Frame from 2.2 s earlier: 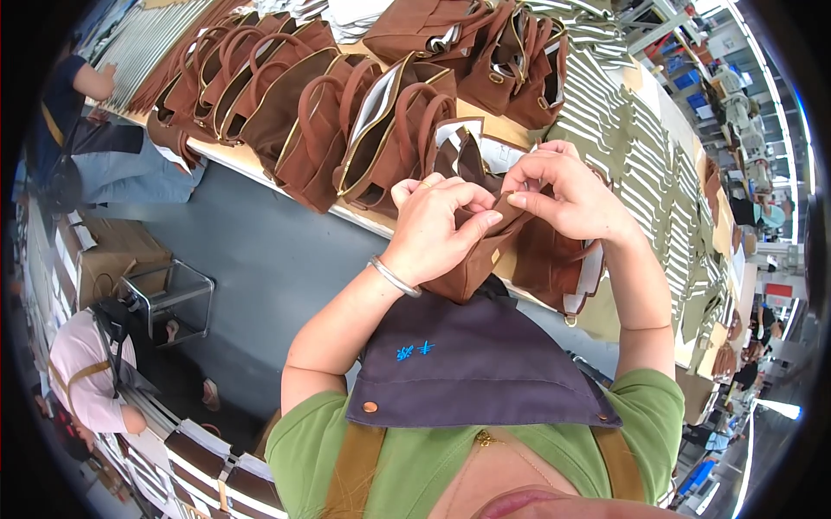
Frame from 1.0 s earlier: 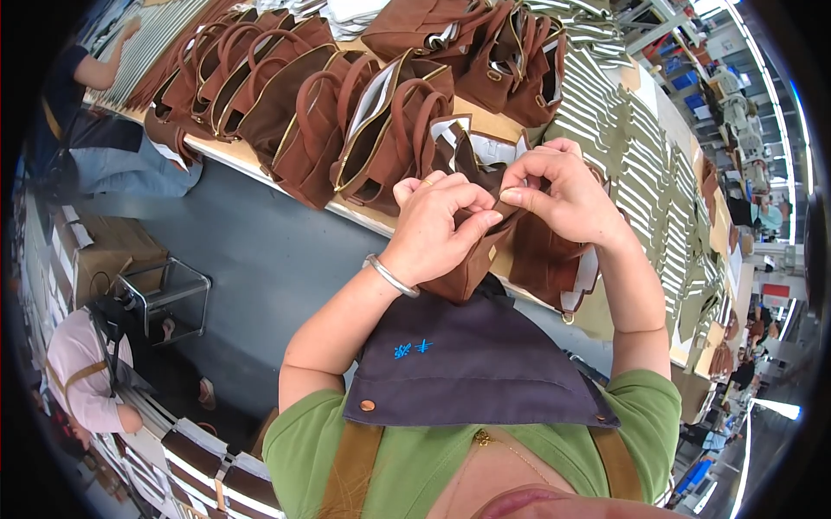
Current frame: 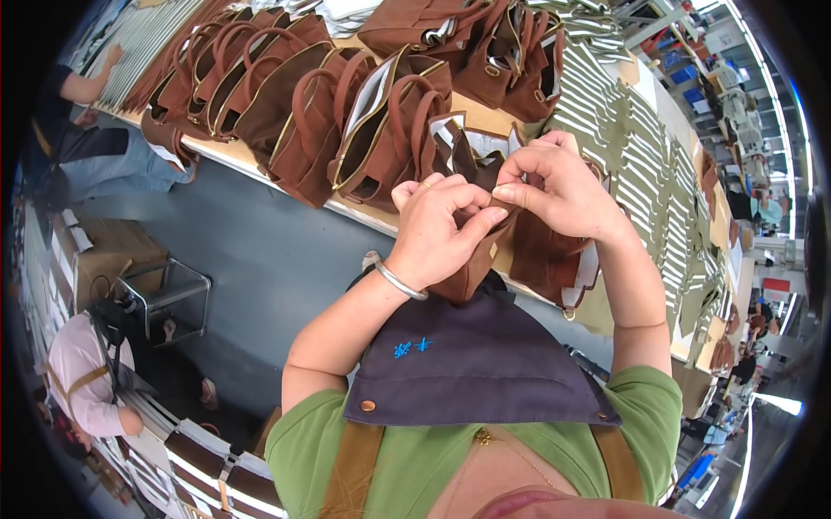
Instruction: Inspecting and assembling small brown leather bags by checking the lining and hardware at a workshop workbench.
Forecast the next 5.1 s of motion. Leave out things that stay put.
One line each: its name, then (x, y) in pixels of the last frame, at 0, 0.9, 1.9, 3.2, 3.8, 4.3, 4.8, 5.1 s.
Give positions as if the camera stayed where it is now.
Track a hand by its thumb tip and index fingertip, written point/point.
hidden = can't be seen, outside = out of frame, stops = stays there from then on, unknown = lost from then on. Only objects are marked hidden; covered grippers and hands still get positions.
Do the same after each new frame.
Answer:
small brown leather handbag: (474, 226) (470, 225) (491, 219) (520, 213) (513, 220) (518, 223) stops
left hand: (500, 218)/(486, 217) (473, 199)/(465, 195) (493, 202)/(493, 196) (457, 199)/(470, 187) (465, 202)/(469, 187) (479, 217)/(475, 201) (475, 218)/(473, 204) (476, 218)/(469, 199)
right hand: (502, 197)/(511, 194) (493, 194)/(495, 181) (531, 207)/(530, 199) (563, 181)/(553, 164) (509, 190)/(498, 189) (510, 209)/(504, 202) (508, 210)/(503, 208) (509, 212)/(506, 212)

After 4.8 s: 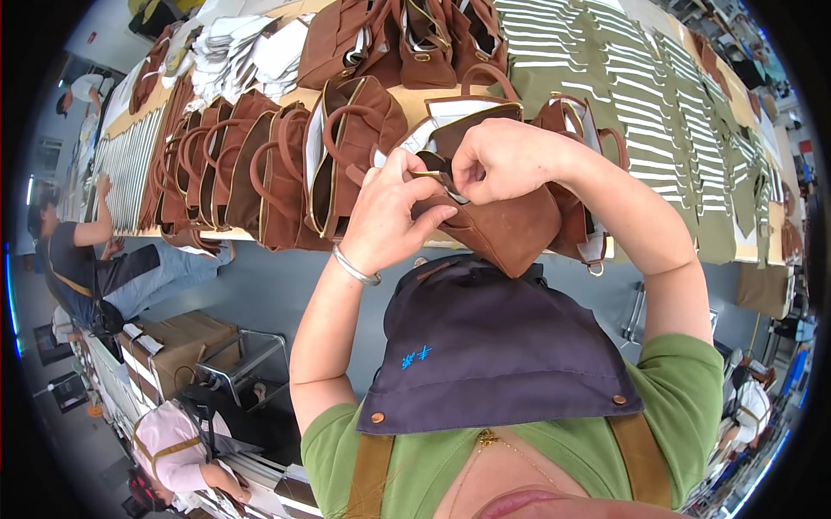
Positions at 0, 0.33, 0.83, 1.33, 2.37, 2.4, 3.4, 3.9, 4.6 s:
left hand: (446, 214)/(439, 202) (447, 214)/(434, 199) (442, 213)/(427, 202) (444, 215)/(430, 201) (450, 217)/(440, 205) (450, 217)/(441, 205) (455, 191)/(441, 189) (460, 193)/(444, 192) (456, 202)/(453, 190)
right hand: (475, 193)/(472, 192) (475, 196)/(475, 195) (475, 197)/(469, 195) (473, 204)/(470, 198) (477, 214)/(480, 202) (477, 214)/(480, 203) (483, 188)/(469, 180) (482, 192)/(470, 188) (481, 207)/(484, 195)

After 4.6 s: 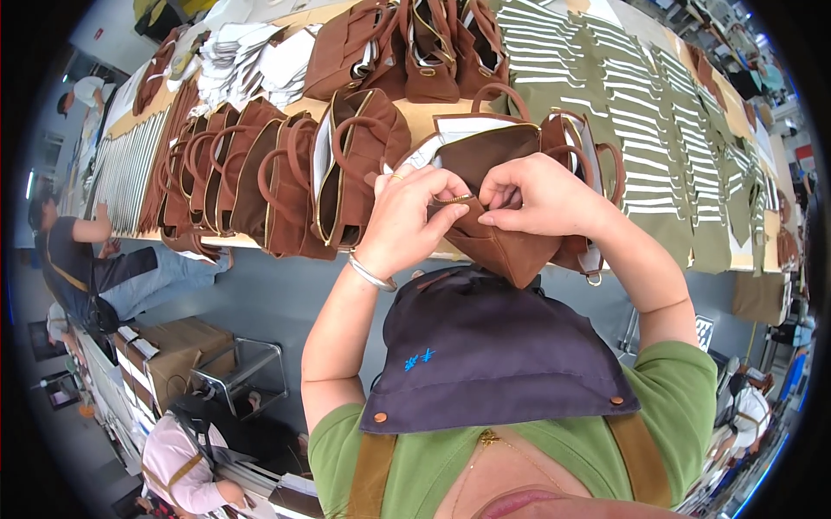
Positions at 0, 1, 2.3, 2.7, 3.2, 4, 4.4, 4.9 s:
small brown leather handbag: (491, 205) (498, 211) (496, 216) (504, 212) (487, 209) (476, 215) stops
left hand: (462, 212)/(460, 200) (462, 208)/(459, 205) (466, 217)/(463, 213) (463, 193)/(457, 192) (453, 203)/(458, 185) (454, 211)/(458, 201) (454, 200)/(448, 191) (451, 202)/(452, 196)
right hand: (487, 217)/(490, 205) (482, 233)/(492, 224) (485, 230)/(489, 222) (538, 175)/(512, 164) (527, 204)/(515, 197) (494, 186)/(495, 183) (511, 195)/(504, 186) (501, 194)/(496, 190)

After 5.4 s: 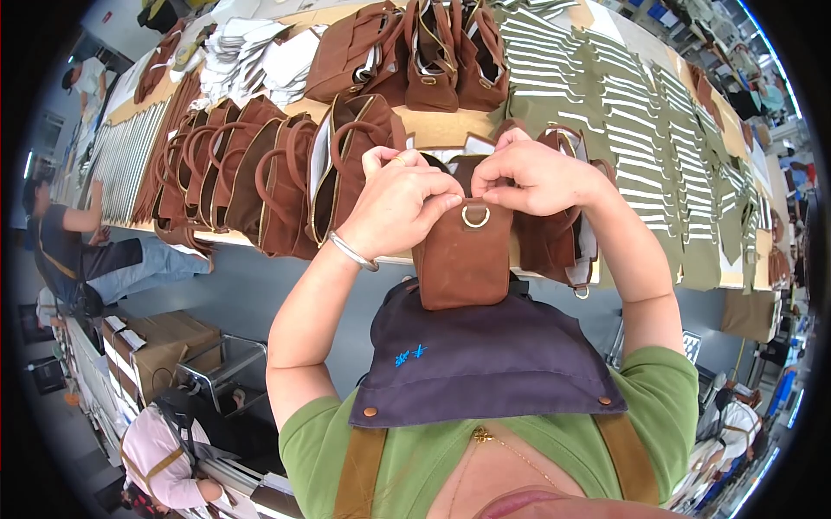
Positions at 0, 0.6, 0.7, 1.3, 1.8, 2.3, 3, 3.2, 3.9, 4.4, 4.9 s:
small brown leather handbag: (462, 234) (459, 228) (459, 229) (457, 187) (449, 170) (446, 204) stops
left hand: (453, 202)/(452, 203) (438, 210)/(435, 208) (438, 211)/(439, 201) (513, 261)/(525, 238) (432, 205)/(423, 173) (404, 216)/(387, 191) (448, 234)/(451, 231) (448, 226)/(448, 222) (434, 217)/(434, 204) (467, 240)/(460, 229) (466, 244)/(461, 234)
right hand: (489, 199)/(485, 202) (496, 149)/(495, 133) (506, 144)/(514, 122) (474, 161)/(476, 154) (525, 143)/(507, 155) (477, 214)/(465, 212) (498, 201)/(490, 196) (503, 207)/(483, 200) (493, 227)/(489, 224) (485, 217)/(483, 217) (478, 205)/(477, 206)

